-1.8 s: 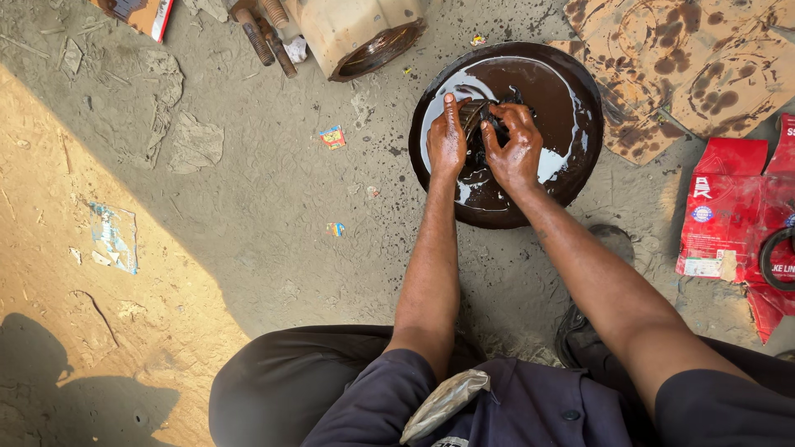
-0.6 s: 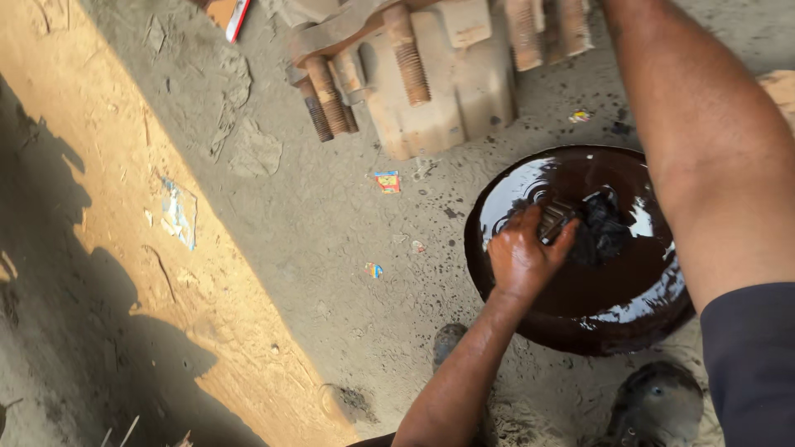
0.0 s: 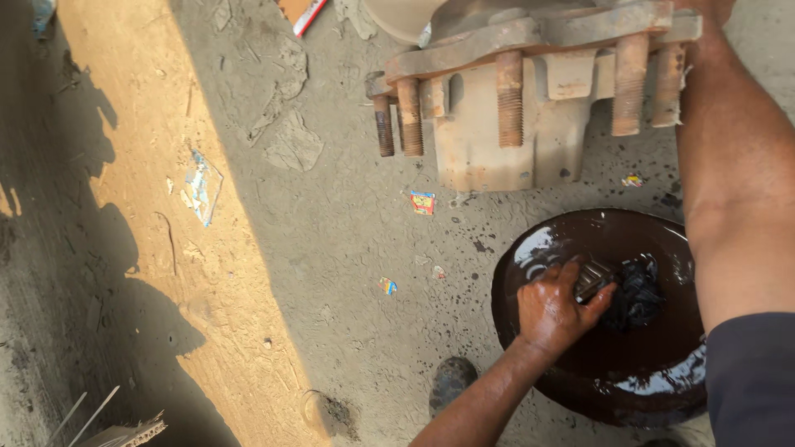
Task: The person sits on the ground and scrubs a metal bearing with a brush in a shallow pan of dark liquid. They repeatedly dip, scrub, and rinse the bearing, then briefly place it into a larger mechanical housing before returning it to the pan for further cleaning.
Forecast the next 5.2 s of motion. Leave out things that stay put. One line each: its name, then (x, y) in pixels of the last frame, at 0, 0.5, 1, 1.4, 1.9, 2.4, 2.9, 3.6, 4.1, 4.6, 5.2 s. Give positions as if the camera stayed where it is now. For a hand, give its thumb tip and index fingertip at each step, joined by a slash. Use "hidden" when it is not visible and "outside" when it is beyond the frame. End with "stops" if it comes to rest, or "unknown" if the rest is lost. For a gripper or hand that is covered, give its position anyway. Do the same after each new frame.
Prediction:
tapered roller bearing: (589, 281) (565, 300) (552, 280) (556, 276) (549, 275) (560, 263) (565, 269) (581, 273) (608, 269) (592, 267) (577, 271)
black cleaning rag: (635, 296) (635, 296) (635, 296) (635, 296) (568, 308) (612, 300) (617, 306) (610, 329) (621, 248) (572, 313) (613, 282)
orange-handled hammer: hidden (769, 135) outside hidden hidden hidden hidden hidden hidden hidden hidden
left hand: (612, 287)/(582, 257) (587, 307)/(555, 283) (583, 286)/(552, 263) (584, 284)/(552, 259) (574, 280)/(545, 255) (557, 221)/(547, 233) (544, 227)/(561, 235) (574, 227)/(609, 237) (579, 237)/(603, 254) (569, 234)/(593, 251) (567, 254)/(576, 248)
right hand: outside/(642, 3) (761, 137)/(767, 176) outside unknown

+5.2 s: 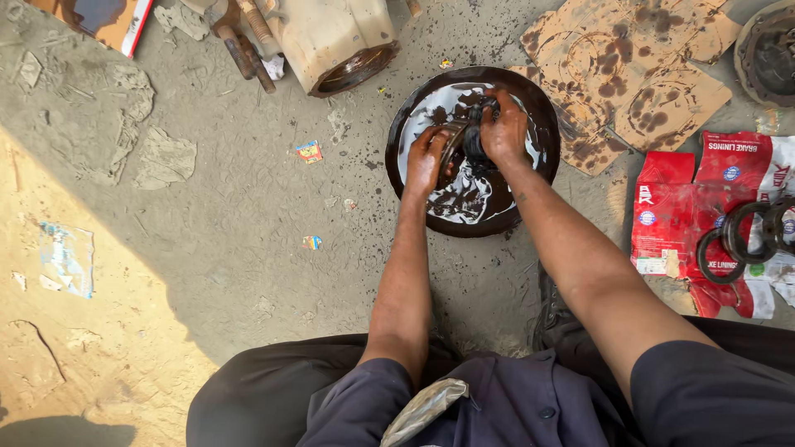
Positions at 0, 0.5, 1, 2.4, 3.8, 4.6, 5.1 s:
tapered roller bearing: (455, 147) (446, 151) (435, 147) (446, 129) (443, 125) (443, 116) (430, 140)
black cleaning rag: (478, 130) (478, 143) (465, 162) (465, 162) (465, 162) (465, 162) (476, 148)
left hand: (441, 132)/(446, 133) (432, 123)/(427, 139) (423, 121)/(426, 132) (424, 100)/(432, 116) (416, 91)/(426, 114) (424, 107)/(431, 115) (417, 118)/(430, 123)
right hand: (488, 110)/(490, 98) (480, 150)/(480, 127) (448, 118)/(455, 108) (466, 107)/(463, 101) (472, 138)/(472, 134) (448, 155)/(452, 150) (480, 124)/(482, 116)

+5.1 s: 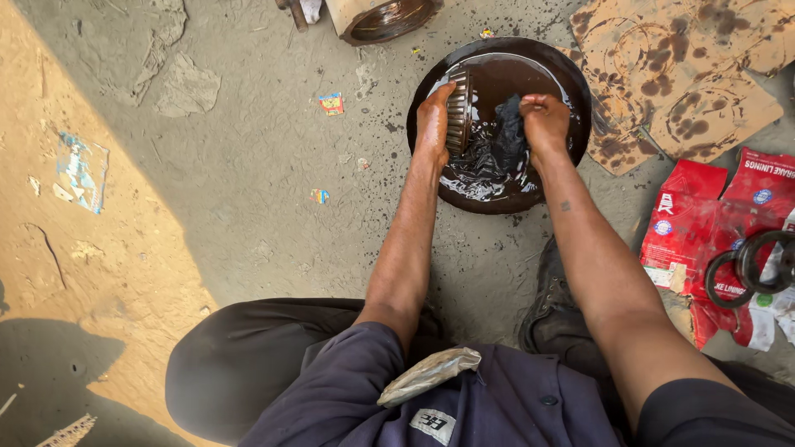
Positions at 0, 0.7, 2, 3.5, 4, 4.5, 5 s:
tapered roller bearing: (460, 110) (479, 116) (506, 121) (477, 120) (468, 113) (477, 115) (475, 115)
black cleaning rag: (508, 128) (498, 139) (506, 122) (495, 132) (476, 132) (495, 128) (495, 128)
left hand: (450, 84)/(463, 92) (452, 80)/(472, 94) (474, 117)/(473, 124) (454, 88)/(467, 108) (447, 79)/(461, 101) stops
right hand: (516, 102)/(521, 94) (529, 134)/(522, 110) (554, 75)/(539, 79) (529, 109)/(524, 101) (529, 96)/(532, 107) (507, 124)/(520, 117) (501, 87)/(498, 81)

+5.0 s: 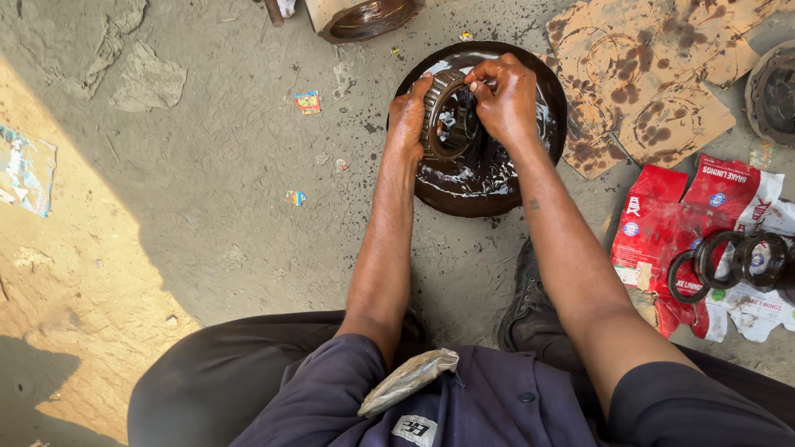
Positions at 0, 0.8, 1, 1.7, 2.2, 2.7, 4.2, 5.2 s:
tapered roller bearing: (450, 114) (449, 115) (450, 116) (449, 114) (448, 115) (446, 115) (448, 102) (444, 97)
black cleaning rag: (478, 139) (478, 139) (478, 139) (478, 139) (478, 139) (478, 139) (478, 139) (482, 99)
right hand: (476, 87)/(472, 82) (476, 92)/(475, 85) (478, 87)/(479, 80) (476, 91)/(473, 85) (460, 97)/(455, 101) (462, 86)/(463, 85) (451, 148)/(445, 139) (475, 82)/(471, 85)

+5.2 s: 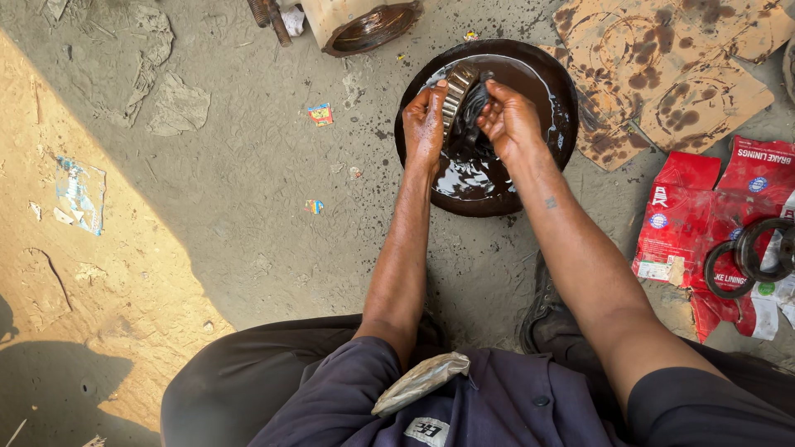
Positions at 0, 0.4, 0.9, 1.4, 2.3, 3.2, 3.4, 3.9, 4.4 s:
tapered roller bearing: (457, 104) (449, 113) (447, 116) (461, 129) (482, 136) (473, 142) (472, 143) (463, 120) (454, 116)
black cleaning rag: (476, 112) (477, 127) (487, 135) (496, 123) (513, 99) (502, 108) (507, 107) (491, 153) (484, 148)
left hand: (441, 86)/(451, 105) (423, 88)/(441, 95) (412, 88)/(431, 99) (427, 86)/(435, 100) (449, 87)/(455, 121) (456, 101)/(461, 124) (448, 96)/(454, 117) (454, 107)/(445, 110) (444, 121)/(438, 115)
right hand: (489, 86)/(486, 88) (453, 159)/(471, 114) (498, 135)/(495, 110) (438, 146)/(440, 102) (514, 83)/(530, 73) (485, 107)/(497, 92) (486, 97)/(490, 92) (525, 75)/(526, 84) (505, 88)/(500, 89)

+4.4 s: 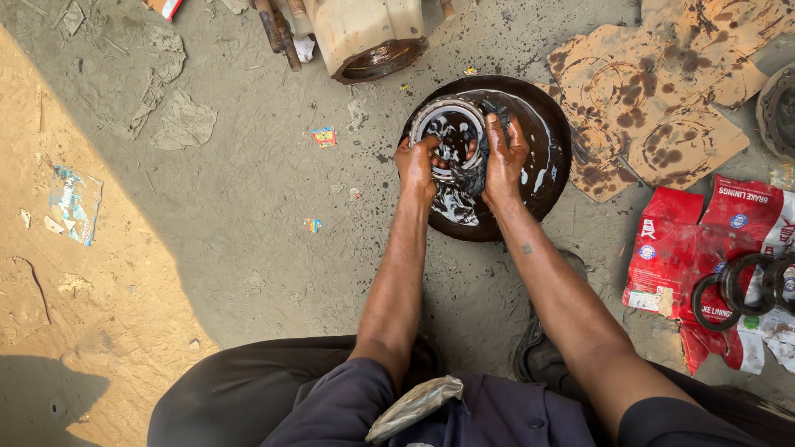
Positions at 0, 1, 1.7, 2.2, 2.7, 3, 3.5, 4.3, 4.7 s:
tapered roller bearing: (450, 138) (447, 146) (453, 137) (449, 160) (466, 145) (458, 147) (470, 173) (453, 156) (458, 160)
black cleaning rag: (478, 168) (506, 146) (529, 165) (529, 165) (529, 165) (529, 165) (529, 165) (486, 145) (493, 166)
left hand: (439, 142)/(433, 137) (442, 145)/(439, 132) (432, 111)/(445, 122) (440, 107)/(459, 122) (446, 116)/(449, 118) (437, 109)/(470, 131) (456, 118)/(471, 115) (437, 127)/(457, 134) (446, 130)/(467, 140)
right hand: (497, 113)/(492, 114) (498, 154)/(520, 139) (432, 165)/(477, 104) (436, 197)/(460, 134) (500, 117)/(484, 131) (485, 116)/(466, 129) (448, 206)/(464, 142) (483, 157)/(495, 135) (498, 187)/(493, 159)

